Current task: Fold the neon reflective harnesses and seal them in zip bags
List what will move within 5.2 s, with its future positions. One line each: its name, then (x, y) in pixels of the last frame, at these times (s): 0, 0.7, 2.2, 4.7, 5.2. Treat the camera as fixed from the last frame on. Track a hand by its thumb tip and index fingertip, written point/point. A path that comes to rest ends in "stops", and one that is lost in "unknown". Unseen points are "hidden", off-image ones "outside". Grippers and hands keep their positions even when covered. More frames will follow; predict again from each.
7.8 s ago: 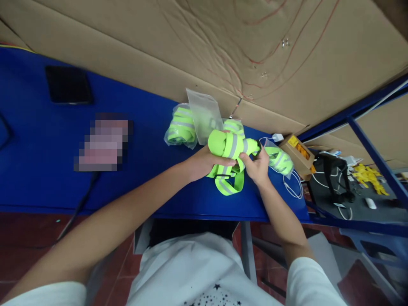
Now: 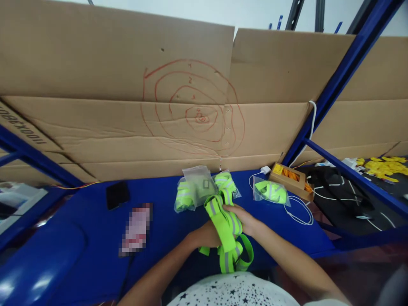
neon reflective harness: (226, 231) (229, 207) (220, 218) (213, 223) (216, 217)
left hand: (238, 244)/(237, 237) (201, 213)/(211, 202) (219, 204)/(219, 200) unknown
right hand: (224, 205)/(219, 212) (246, 190)/(241, 192) unknown

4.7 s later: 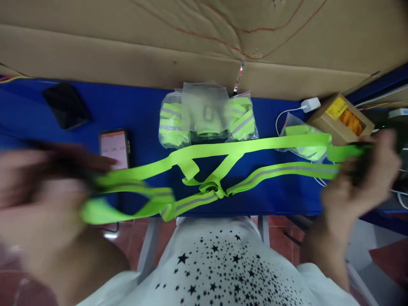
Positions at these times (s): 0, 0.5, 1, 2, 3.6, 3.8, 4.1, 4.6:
neon reflective harness: (214, 174) (219, 174) (216, 169) (236, 138) (235, 149) (232, 152) (232, 152) (229, 149)
right hand: (315, 168)/(340, 133) (251, 175)/(244, 143) (245, 172)/(246, 140) (277, 71)/(264, 70) (252, 95)/(248, 84) (230, 151)/(226, 96) (232, 138)/(224, 87) (232, 133)/(229, 109)

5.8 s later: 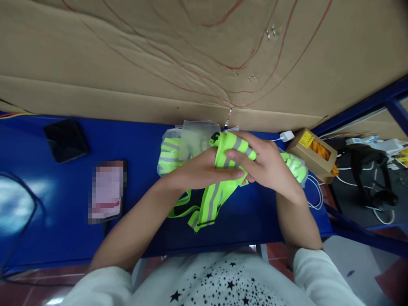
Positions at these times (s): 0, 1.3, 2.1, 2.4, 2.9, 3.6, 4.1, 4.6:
neon reflective harness: (221, 174) (236, 169) (220, 170) (232, 159) (231, 154) (238, 166) (212, 133) (212, 135)
left hand: (247, 175)/(248, 174) (246, 195)/(250, 196) (238, 189)/(245, 183) (242, 188)/(245, 175) (239, 178)/(236, 170) (230, 168)/(258, 154) (224, 132)/(196, 93) (229, 137)/(201, 101)
right hand: (228, 154)/(225, 140) (242, 153)/(242, 149) (218, 169)/(216, 143) (233, 147)/(234, 130) (240, 139)/(240, 140) (233, 143)/(223, 136) (226, 149)/(223, 133) (226, 150)/(229, 150)

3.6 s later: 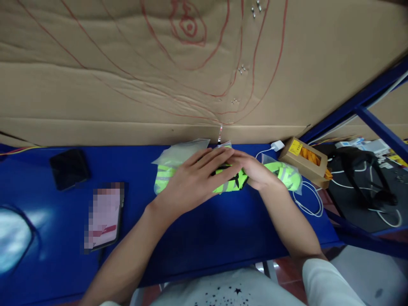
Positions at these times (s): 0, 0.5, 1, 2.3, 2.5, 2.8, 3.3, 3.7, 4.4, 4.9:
neon reflective harness: (228, 178) (200, 152) (201, 153) (221, 155) (226, 161) (229, 161) (246, 178) (253, 174) (243, 176) (248, 174)
clear zip bag: (180, 154) (180, 154) (180, 154) (180, 154) (180, 154) (180, 154) (180, 154) (170, 151) (183, 201) (198, 193)
left hand: (222, 181)/(244, 166) (211, 150)/(183, 121) (216, 153)/(189, 126) (233, 174)/(214, 142) (237, 185)/(222, 151) (240, 196)/(218, 151) (244, 192)/(238, 167) (213, 166)/(207, 147) (178, 211)/(202, 190) (197, 204)/(220, 186)
right hand: (221, 158)/(213, 152) (213, 164)/(211, 151) (215, 165)/(218, 165) (220, 172)/(216, 148) (226, 185)/(221, 150) (226, 178)/(229, 151) (237, 186)/(237, 169) (252, 172)/(249, 167) (242, 175)/(243, 167) (246, 175)/(248, 166)

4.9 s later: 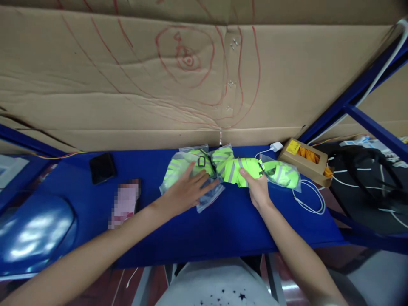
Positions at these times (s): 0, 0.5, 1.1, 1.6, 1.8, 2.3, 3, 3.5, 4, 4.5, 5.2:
neon reflective harness: (244, 171) (251, 168) (247, 169) (242, 172) (235, 182) (234, 186) (229, 196) (227, 197) (224, 192) (219, 197) (226, 204)
clear zip bag: (201, 189) (205, 197) (202, 200) (199, 198) (197, 198) (202, 204) (205, 207) (210, 223) (215, 225) (218, 223) (217, 220)
left hand: (199, 198)/(219, 181) (223, 214)/(230, 180) (226, 205)/(222, 177) (224, 202)/(218, 175) (225, 201)/(217, 173) (236, 210)/(225, 175) (234, 214)/(227, 188) (238, 217)/(232, 193) (223, 205)/(224, 183) (229, 214)/(226, 185) (235, 219)/(225, 182)
right hand: (241, 170)/(245, 164) (247, 166)/(250, 160) (243, 169)/(247, 162) (237, 175)/(242, 168) (228, 188)/(231, 178) (229, 198)/(228, 182) (223, 212)/(230, 191) (218, 202)/(231, 190) (232, 193)/(230, 177) (228, 199)/(228, 186) (237, 206)/(221, 189)

